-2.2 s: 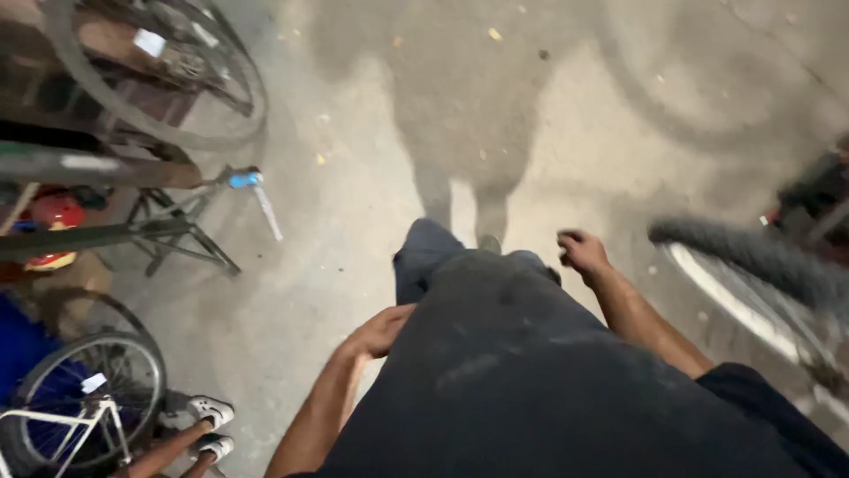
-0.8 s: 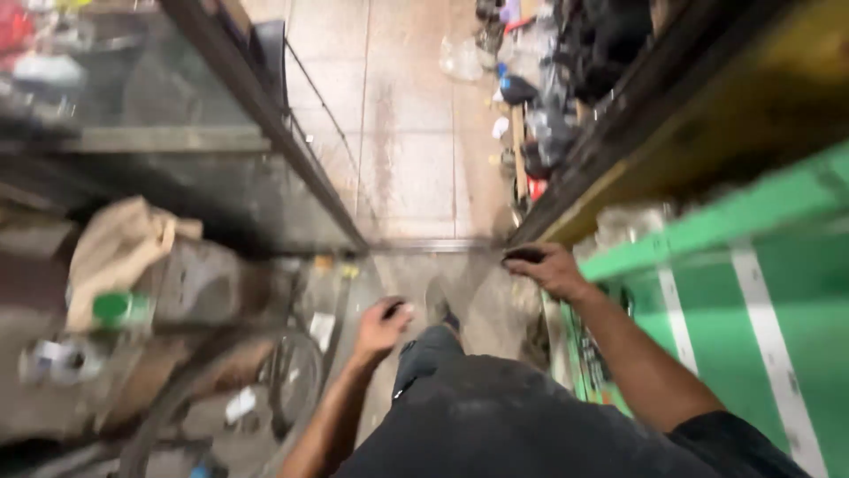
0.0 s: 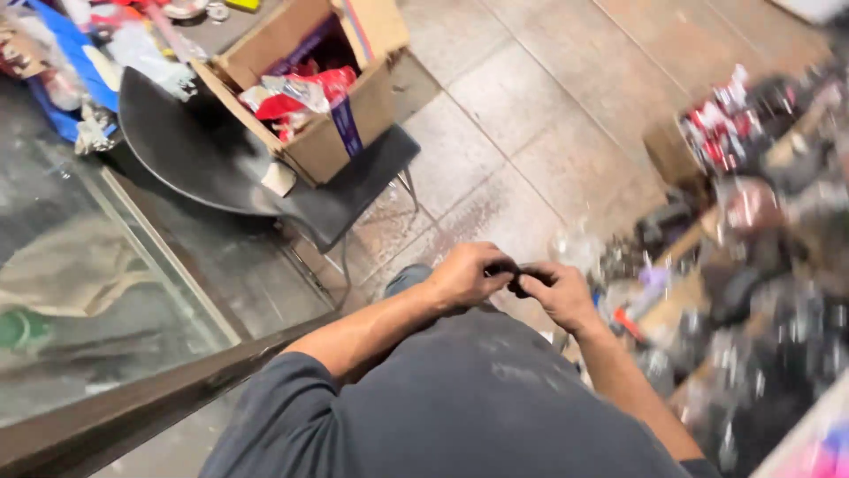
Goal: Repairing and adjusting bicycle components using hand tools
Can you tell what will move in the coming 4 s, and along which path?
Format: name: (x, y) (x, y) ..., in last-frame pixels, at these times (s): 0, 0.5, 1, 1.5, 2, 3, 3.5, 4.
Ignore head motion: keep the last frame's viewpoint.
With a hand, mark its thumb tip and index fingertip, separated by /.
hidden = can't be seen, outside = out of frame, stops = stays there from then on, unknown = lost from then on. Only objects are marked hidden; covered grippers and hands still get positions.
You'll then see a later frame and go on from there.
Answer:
small dark axle cone nut: (507, 271) (560, 27) outside outside outside outside outside outside
left hand: (512, 280)/(515, 269) (565, 14)/(564, 4) outside outside outside outside outside outside
right hand: (515, 280)/(514, 269) (564, 42)/(568, 38) outside outside outside outside outside outside

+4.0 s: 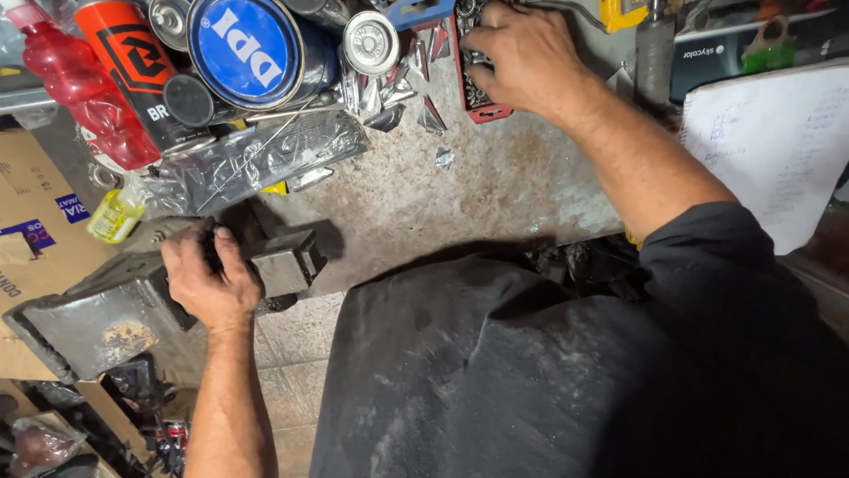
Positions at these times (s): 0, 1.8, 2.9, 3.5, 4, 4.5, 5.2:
small dark axle cone nut: (210, 239) (213, 242) (325, 301) (288, 353) (271, 406) (290, 395) (271, 400)
left hand: (218, 232)/(206, 227) (221, 235)/(209, 223) (318, 321)/(306, 299) (279, 371)/(280, 341) (260, 417)/(256, 399) (287, 393)/(279, 367) (275, 398)/(273, 384)
right hand: (470, 75)/(463, 43) (491, 38)/(500, 35) (330, 303)/(333, 285) (295, 352)/(296, 333) (272, 405)/(270, 386) (288, 408)/(278, 393) (484, 27)/(474, 11)

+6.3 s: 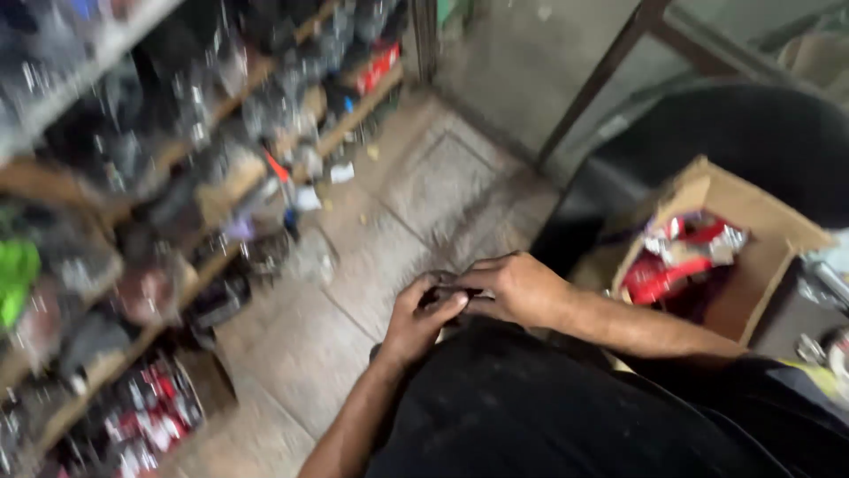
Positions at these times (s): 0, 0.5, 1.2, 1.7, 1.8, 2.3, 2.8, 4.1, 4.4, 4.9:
small dark axle cone nut: (451, 289) (450, 7) hidden hidden hidden hidden hidden hidden hidden hidden
left hand: (461, 296)/(452, 278) (453, 24)/(454, 32) outside outside outside outside outside outside outside outside
right hand: (457, 302)/(458, 288) (450, 2)/outside outside outside outside outside outside outside outside outside

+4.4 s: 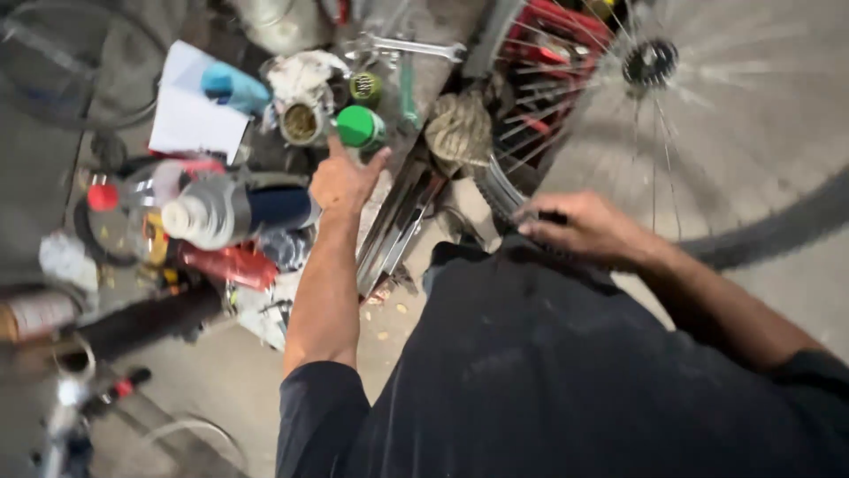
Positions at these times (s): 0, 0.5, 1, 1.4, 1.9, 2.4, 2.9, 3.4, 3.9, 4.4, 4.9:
steel wheel axle: (653, 61) (653, 61) (653, 61) (653, 61) (626, 44) (595, 23) (413, 162) (383, 198) (416, 235) (447, 242) (461, 206)
small dark axle cone nut: hidden hidden (389, 214) (444, 174) (407, 184) (364, 165) hidden hidden hidden hidden hidden
left hand: (386, 146)/(333, 132) (361, 165)/(312, 149) (410, 208)/(399, 201) (453, 176)/(446, 168) (419, 189)/(417, 175) (380, 173)/(367, 146) (346, 180)/(332, 153) (445, 218)/(432, 182) (481, 232)/(463, 197) (510, 239)/(490, 211) (532, 243)/(510, 225)
right hand: (520, 222)/(511, 206) (457, 208)/(459, 193) (435, 161)/(442, 151) (444, 148)/(455, 128) (635, 39)/(663, 55) (661, 1)/outside (492, 145)/(486, 141) (454, 189)/(443, 168) (485, 220)/(476, 202) (504, 223)/(501, 201) (525, 216)/(517, 252)

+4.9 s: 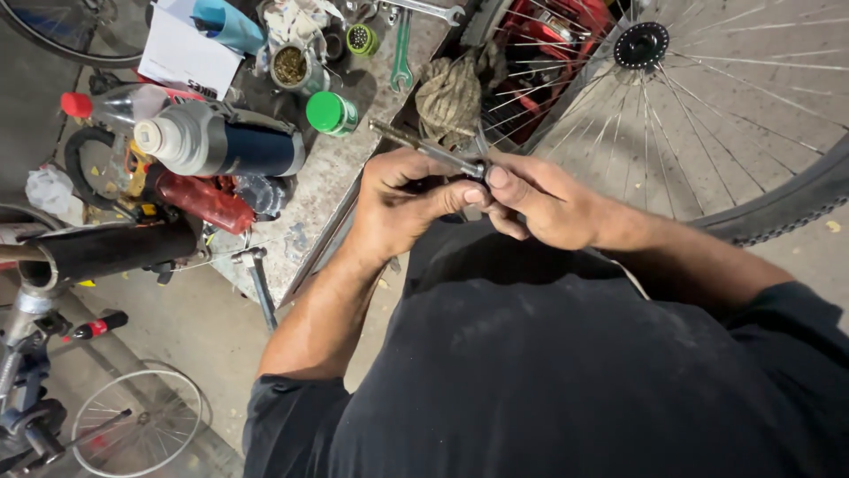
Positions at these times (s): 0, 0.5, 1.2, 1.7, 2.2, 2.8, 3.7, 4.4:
steel wheel axle: (431, 150) (459, 147) (446, 200) (445, 215) (450, 222) (438, 220) (419, 180) (428, 154)
left hand: (493, 194)/(476, 176) (504, 189)/(489, 175) (486, 198)/(474, 192) (476, 212)/(465, 215) (475, 214)/(470, 226) (468, 212)/(463, 223) (440, 168)/(442, 181) (436, 136)/(441, 144)
right hand: (491, 167)/(480, 206) (503, 150)/(502, 194) (498, 205)/(497, 189) (485, 243)/(486, 217) (483, 246)/(498, 235) (472, 227)/(494, 229) (461, 160)/(461, 149) (475, 182)/(490, 154)

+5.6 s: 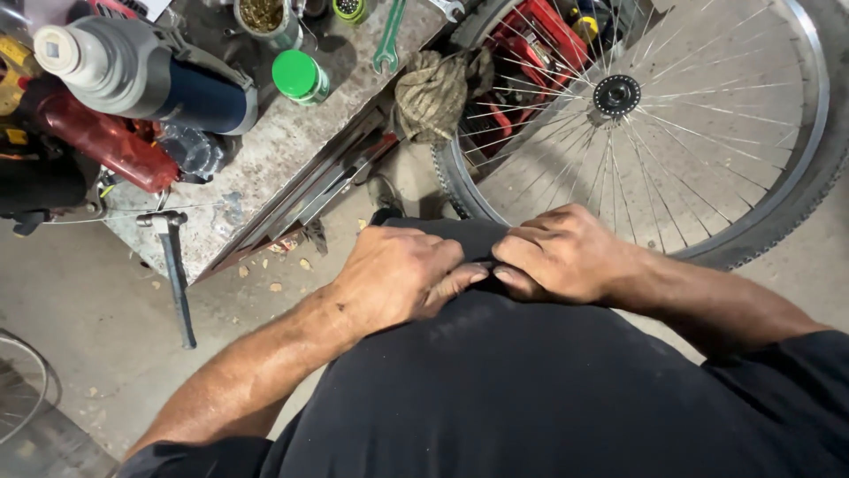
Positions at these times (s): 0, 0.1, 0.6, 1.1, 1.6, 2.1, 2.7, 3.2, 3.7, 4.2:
steel wheel axle: (486, 270) (487, 266) (467, 208) (480, 241) (478, 230) (495, 188) (498, 206) (484, 198) (517, 163) (588, 199)
left hand: (477, 274)/(441, 272) (478, 273)/(441, 271) (465, 225)/(436, 225) (475, 254)/(447, 257) (471, 241)/(445, 251) (488, 205)/(498, 230) (493, 209)/(500, 247) (498, 222)/(497, 188) (490, 128)/(494, 105) outside
right hand: (496, 276)/(510, 261) (496, 274)/(503, 259) (485, 230)/(477, 175) (494, 257)/(502, 227) (489, 248)/(496, 219) (518, 177)/(498, 132) (522, 197)/(500, 162) (514, 209)/(491, 185) (499, 172)/(496, 153) (548, 194)/(550, 176)

